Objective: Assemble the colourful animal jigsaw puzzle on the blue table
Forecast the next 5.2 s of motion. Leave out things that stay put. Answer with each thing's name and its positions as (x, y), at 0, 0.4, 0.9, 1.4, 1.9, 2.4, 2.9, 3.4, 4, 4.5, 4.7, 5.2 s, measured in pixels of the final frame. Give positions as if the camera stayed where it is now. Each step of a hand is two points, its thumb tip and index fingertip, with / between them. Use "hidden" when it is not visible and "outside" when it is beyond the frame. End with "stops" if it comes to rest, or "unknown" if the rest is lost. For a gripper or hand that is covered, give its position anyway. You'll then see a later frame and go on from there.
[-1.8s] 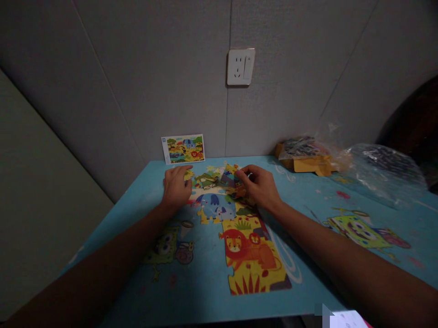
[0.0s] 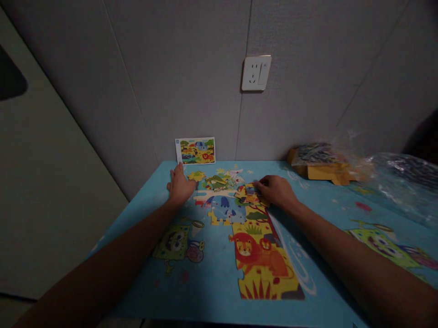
yellow puzzle piece with green plant: (196, 176) (199, 176) (211, 165) (236, 181) (244, 185) (235, 187) (228, 198) (208, 179) (198, 183) (177, 186) stops
green and white puzzle piece: hidden hidden hidden hidden (197, 179) (194, 174) (216, 186) hidden hidden (273, 187) stops
left hand: (192, 180)/(183, 162) (196, 181)/(189, 169) (204, 176)/(197, 157) (207, 180)/(208, 162) (198, 182)/(195, 177) (188, 168)/(190, 171) (219, 189)/(223, 186) (199, 175)/(203, 171) (200, 185)/(205, 178) (216, 190)/(213, 177) (215, 188)/(213, 181) (212, 189)/(211, 166)
right hand: (255, 181)/(258, 186) (256, 181)/(258, 182) (248, 181)/(247, 173) (245, 183)/(238, 174) (254, 180)/(246, 180) (246, 182)/(241, 183) (237, 190)/(229, 187) (237, 186)/(235, 181) (237, 188)/(234, 187) (236, 190)/(232, 190) (235, 190)/(231, 190) (238, 188)/(235, 188)

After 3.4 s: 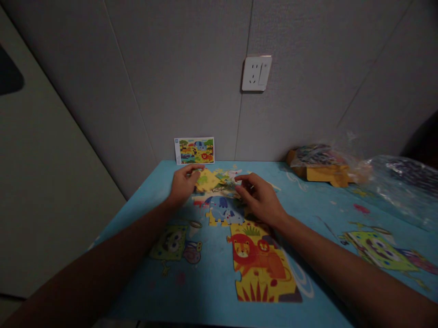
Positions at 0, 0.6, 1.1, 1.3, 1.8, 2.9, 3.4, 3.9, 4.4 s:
yellow puzzle piece with green plant: (207, 179) (197, 183) (177, 185) stops
green treetop puzzle piece: (216, 183) (216, 183) (216, 183) (218, 182) (219, 184) (221, 186) stops
left hand: (198, 175)/(202, 171) (199, 185)/(204, 179) (215, 190)/(212, 178) (214, 188)/(212, 181) (211, 189)/(210, 166) (221, 196)/(225, 174) (200, 182)/(197, 180) (214, 194)/(215, 185) (218, 195)/(216, 185)
right hand: (237, 187)/(234, 181) (236, 189)/(233, 188) (235, 190)/(231, 190) (234, 190)/(230, 191) (237, 189)/(234, 189) (233, 188)/(232, 184) (242, 185)/(237, 183) (238, 191)/(233, 190) (237, 191)/(232, 191)

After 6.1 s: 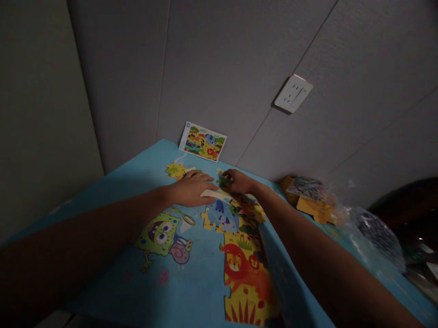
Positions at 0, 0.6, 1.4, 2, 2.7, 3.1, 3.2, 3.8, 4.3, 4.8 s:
blue-grey puzzle piece: hidden hidden hidden hidden (240, 197) (227, 187) (220, 185) hidden hidden hidden
green treetop puzzle piece: (204, 180) (196, 175) stops
green and yellow foliage puzzle piece: (225, 181) (235, 204) (203, 174) hidden hidden hidden hidden hidden hidden hidden
left hand: (214, 201)/(217, 191) (227, 214)/(245, 192) (200, 178)/(195, 170) (216, 213)/(227, 204) (221, 224)/(232, 191) (215, 203)/(225, 180) (212, 196)/(218, 177) (215, 203)/(231, 179) (221, 209)/(236, 180) (226, 212)/(242, 185)
right hand: (224, 191)/(222, 176) (236, 204)/(237, 210) (247, 198)/(249, 192) (246, 200)/(245, 195) (244, 206)/(240, 205) (238, 209)/(239, 197) (239, 209)/(239, 197) (240, 207)/(242, 192) (253, 195)/(251, 195) (252, 195)/(251, 193)

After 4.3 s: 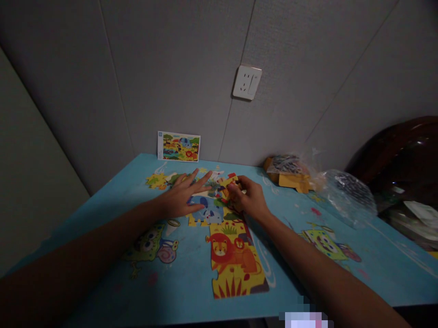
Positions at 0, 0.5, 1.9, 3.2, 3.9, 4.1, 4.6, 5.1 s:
yellow puzzle piece with dark red figure: (224, 194) (215, 195) (201, 201) (203, 215) (203, 216) (201, 219) (173, 216) (180, 219)
yellow puzzle piece with orange animal: (232, 183) (229, 183) (227, 187) (223, 196) (220, 194) stops
left hand: (203, 206)/(211, 176) (207, 207)/(215, 179) (200, 188)/(203, 178) (206, 209)/(212, 199) (201, 232)/(217, 208) (199, 218)/(211, 205) (176, 209)/(181, 204) (185, 212)/(188, 206)
right hand: (229, 185)/(230, 186) (225, 186)/(227, 184) (228, 187)/(230, 188) (225, 195)/(225, 195) stops

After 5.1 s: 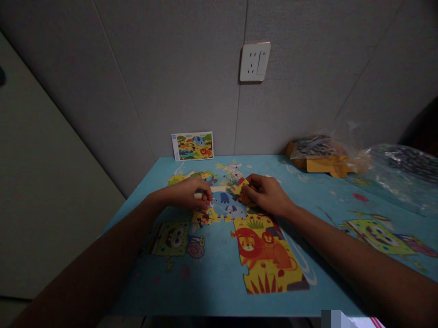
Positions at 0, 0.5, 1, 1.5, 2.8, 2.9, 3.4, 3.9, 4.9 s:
yellow puzzle piece with orange animal: (241, 187) (240, 187) (244, 188) (248, 181) (246, 186) (246, 186) (246, 186) (225, 181) (213, 175)
left hand: (207, 209)/(209, 203) (201, 224)/(212, 204) (200, 221)/(209, 203) (201, 223)/(209, 204) (200, 229)/(208, 203) (200, 229)/(207, 204) (203, 216)/(203, 204) (219, 188)/(215, 194) unknown
right hand: (245, 188)/(246, 191) (244, 187)/(246, 191) (245, 186)/(247, 190) (249, 180)/(248, 181) (247, 184)/(247, 186) (247, 184)/(247, 186) (246, 183)/(247, 185) (242, 183)/(246, 190) (256, 201)/(266, 188)

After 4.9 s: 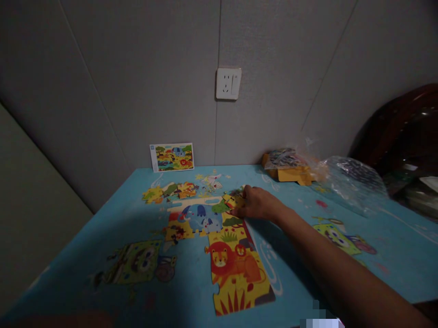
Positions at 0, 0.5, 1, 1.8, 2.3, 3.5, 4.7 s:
yellow and green puzzle piece with striped animal: (233, 200) (235, 202) (227, 198) (232, 200) (230, 199) (222, 194) (216, 193)
right hand: (234, 213)/(244, 199) (235, 214)/(243, 198) (226, 210)/(229, 193) (235, 195)/(234, 187) (228, 200)/(229, 185) (229, 191)/(229, 188) (225, 196)/(225, 191)

